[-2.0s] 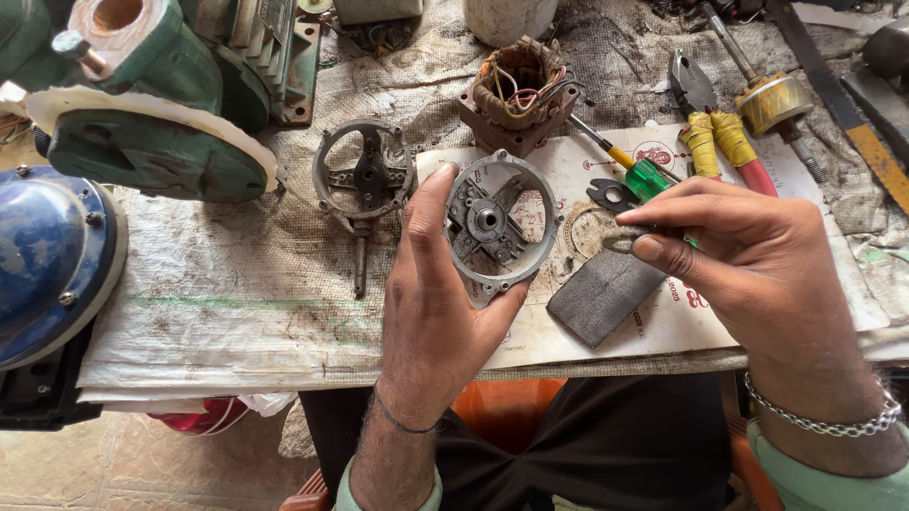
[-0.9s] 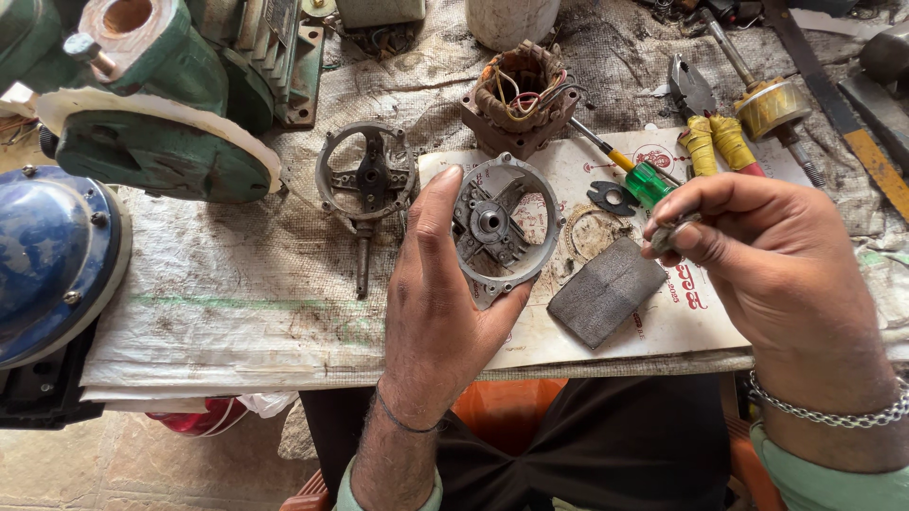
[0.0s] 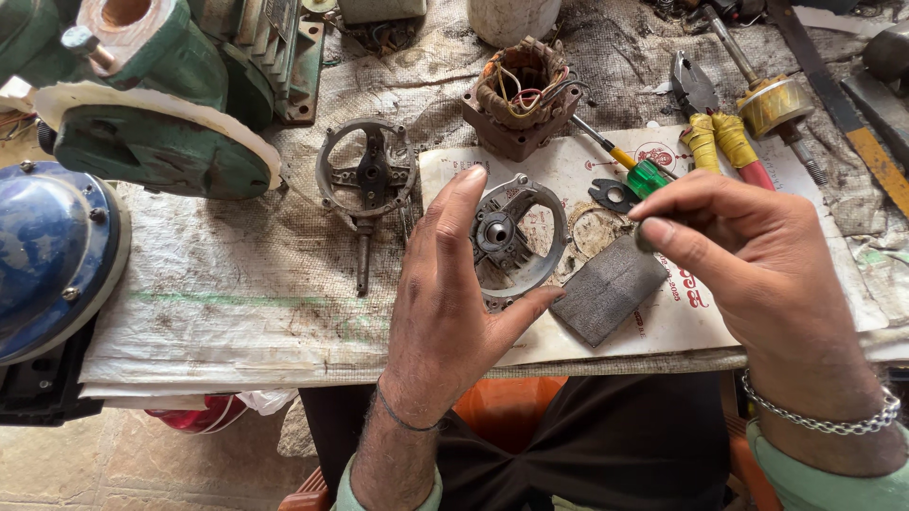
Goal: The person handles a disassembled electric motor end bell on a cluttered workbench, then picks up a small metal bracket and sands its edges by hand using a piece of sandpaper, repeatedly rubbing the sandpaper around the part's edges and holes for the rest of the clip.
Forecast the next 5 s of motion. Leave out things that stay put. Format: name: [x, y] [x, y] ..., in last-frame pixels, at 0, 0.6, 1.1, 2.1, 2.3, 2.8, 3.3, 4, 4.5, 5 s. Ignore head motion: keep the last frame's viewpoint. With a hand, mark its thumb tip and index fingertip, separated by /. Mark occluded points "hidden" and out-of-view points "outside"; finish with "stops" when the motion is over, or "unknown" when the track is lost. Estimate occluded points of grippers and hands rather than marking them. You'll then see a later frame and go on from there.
round silver motor end bell: [508, 237] [511, 238] [532, 241] [506, 232] [505, 229] [509, 232] [509, 230] [513, 224] stops
small round grey washer: [648, 236] [667, 199] [575, 244] [502, 236] [500, 232] [504, 238] [513, 238] stops
left hand: [562, 296]/[480, 177] [550, 295]/[457, 185] [560, 316]/[477, 169] [536, 309]/[454, 180] [535, 304]/[458, 181] [538, 305]/[463, 182] [542, 303]/[459, 180] [546, 298]/[458, 179] stops
right hand: [651, 234]/[642, 210] [669, 211]/[663, 168] [598, 265]/[606, 222] [525, 261]/[514, 218] [521, 255]/[505, 213] [530, 262]/[503, 222] [549, 272]/[536, 232] [549, 363]/[525, 255] [547, 348]/[522, 219] [555, 350]/[539, 236]

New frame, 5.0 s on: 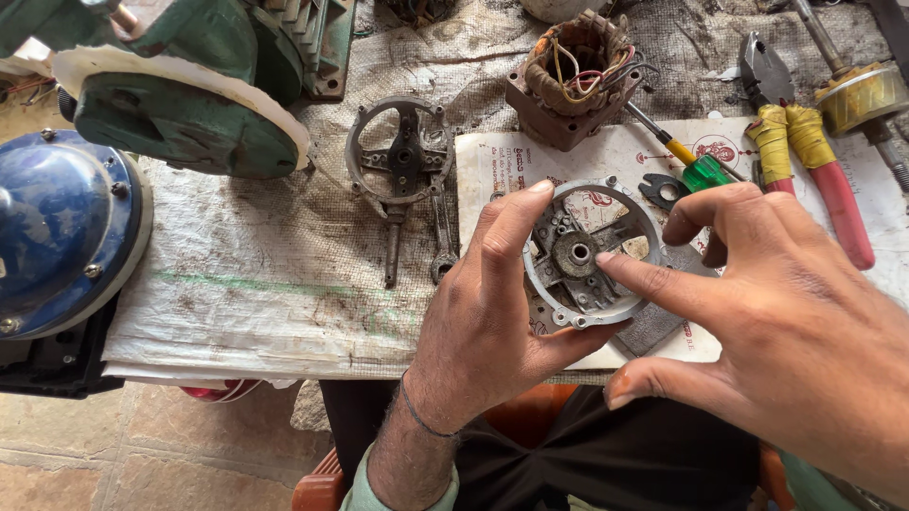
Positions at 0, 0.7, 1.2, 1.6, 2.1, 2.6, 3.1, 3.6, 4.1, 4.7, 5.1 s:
left hand: [618, 337]/[535, 200] [619, 331]/[537, 196] [629, 338]/[533, 191] [613, 330]/[533, 182] [614, 323]/[526, 183] [626, 342]/[536, 196] [625, 344]/[539, 196] [625, 349]/[528, 193] [625, 343]/[532, 185] [625, 346]/[533, 183] [627, 344]/[540, 186]
right hand: [619, 390]/[605, 261] [628, 405]/[594, 274] [622, 392]/[585, 254] [639, 369]/[615, 230] [632, 334]/[652, 195] [613, 341]/[595, 229] [611, 347]/[582, 239] [609, 372]/[567, 242] [619, 365]/[593, 262] stops

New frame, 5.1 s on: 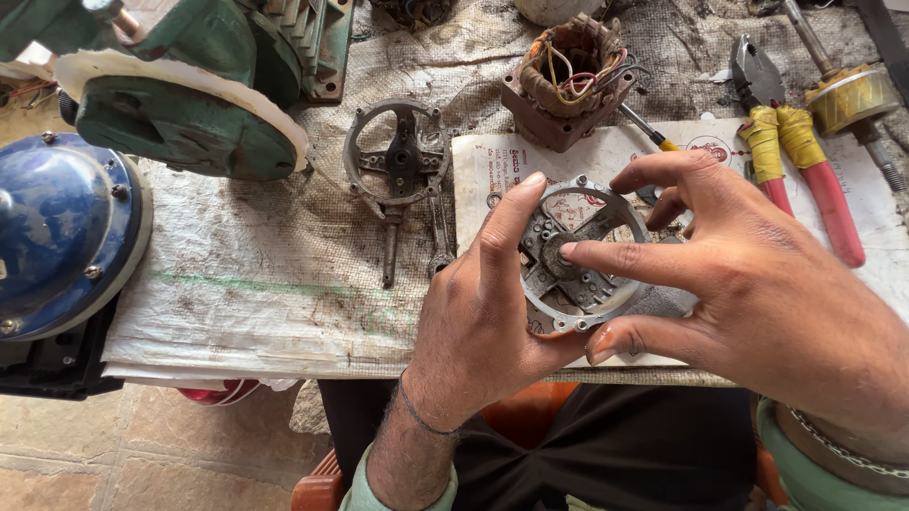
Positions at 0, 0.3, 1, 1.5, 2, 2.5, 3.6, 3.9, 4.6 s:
round silver motor end bell: [579, 254] [578, 254] [583, 255] [592, 256] [604, 260] [604, 261] [604, 255] [597, 257] [589, 252]
small round grey washer: [564, 254] [563, 254] [568, 254] [579, 254] [592, 256] [591, 258] [586, 258] [579, 259] [576, 251]
left hand: [615, 337]/[526, 181] [616, 339]/[523, 184] [619, 339]/[531, 175] [637, 344]/[536, 174] [646, 348]/[551, 172] [650, 353]/[551, 177] [636, 328]/[550, 174] [626, 333]/[540, 178] [618, 317]/[541, 185]
right hand: [604, 359]/[576, 258] [604, 361]/[573, 269] [608, 363]/[585, 259] [613, 369]/[589, 255] [633, 384]/[604, 261] [628, 391]/[602, 265] [645, 403]/[592, 262] [629, 400]/[585, 265] [806, 201]/[816, 107]

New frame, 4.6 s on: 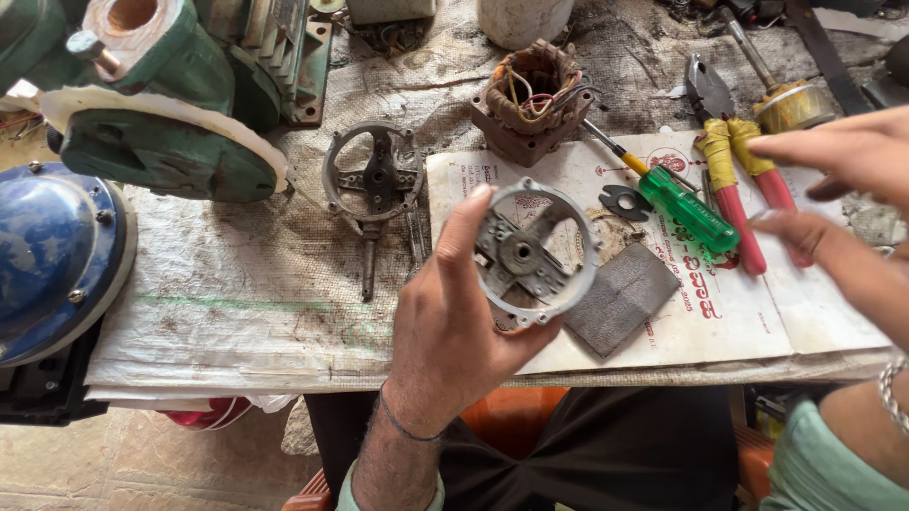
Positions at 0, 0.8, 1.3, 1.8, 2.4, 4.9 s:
round silver motor end bell: [533, 254] [513, 247] [510, 240] [484, 208] [515, 223] [518, 221]
small round grey washer: [521, 254] [501, 247] [500, 240] [481, 215] [507, 229] [511, 229]
small black oval metal bracket: [625, 203] [618, 215] [638, 200] [658, 192] [658, 193] [769, 210]
left hand: [568, 315]/[480, 195] [545, 308]/[466, 196] [550, 301]/[452, 186] [515, 265]/[422, 180] [526, 280]/[461, 190] unknown
right hand: [727, 201]/[728, 118] [630, 223]/[626, 196] [646, 207]/[656, 184] [670, 200]/[679, 169] [671, 201]/[679, 173] [739, 210]/[753, 180]

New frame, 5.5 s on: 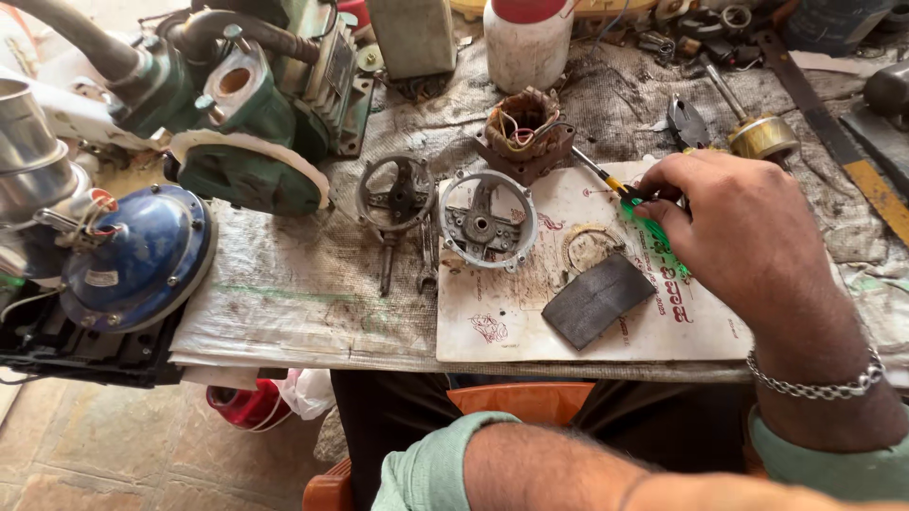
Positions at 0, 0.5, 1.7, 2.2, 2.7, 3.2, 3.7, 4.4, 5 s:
small black oval metal bracket: [635, 196] [636, 189] [585, 275] [577, 276] [578, 280] [592, 282] [622, 264] [579, 288] [519, 257]
right hand: [642, 205]/[651, 186] [641, 203]/[650, 182] [600, 301]/[594, 276] [593, 304]/[581, 278] [592, 307]/[579, 284] [585, 303]/[597, 260] [637, 259]/[642, 247] [613, 297]/[625, 271] [556, 356]/[561, 281]

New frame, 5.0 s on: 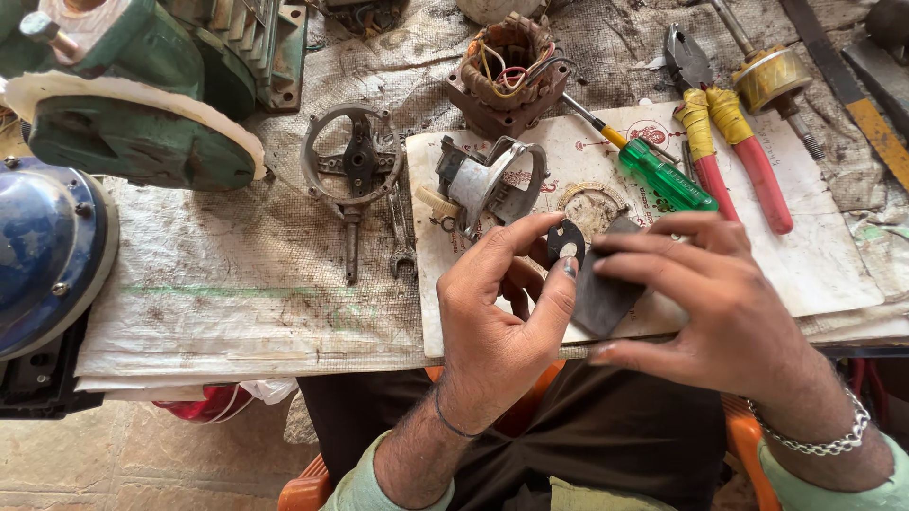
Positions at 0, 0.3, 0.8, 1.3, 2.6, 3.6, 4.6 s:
small black oval metal bracket: [565, 246] [555, 241] [555, 244] [555, 245] [595, 253] [580, 256] [576, 257]
dark grey piece of sandpaper: [609, 284] [604, 274] [683, 237] [610, 321] [749, 194] [634, 244] [669, 263]
left hand: [566, 268]/[557, 216] [558, 264]/[546, 216] [558, 267]/[545, 221] [559, 266]/[545, 218] [589, 275]/[594, 215] [579, 263]/[584, 229] [570, 261]/[572, 235]
right hand: [601, 355]/[607, 268] [597, 337]/[615, 280] [693, 239]/[714, 223] [638, 317]/[630, 300] [731, 225]/[839, 149] [621, 260]/[627, 204] [646, 272]/[648, 221]

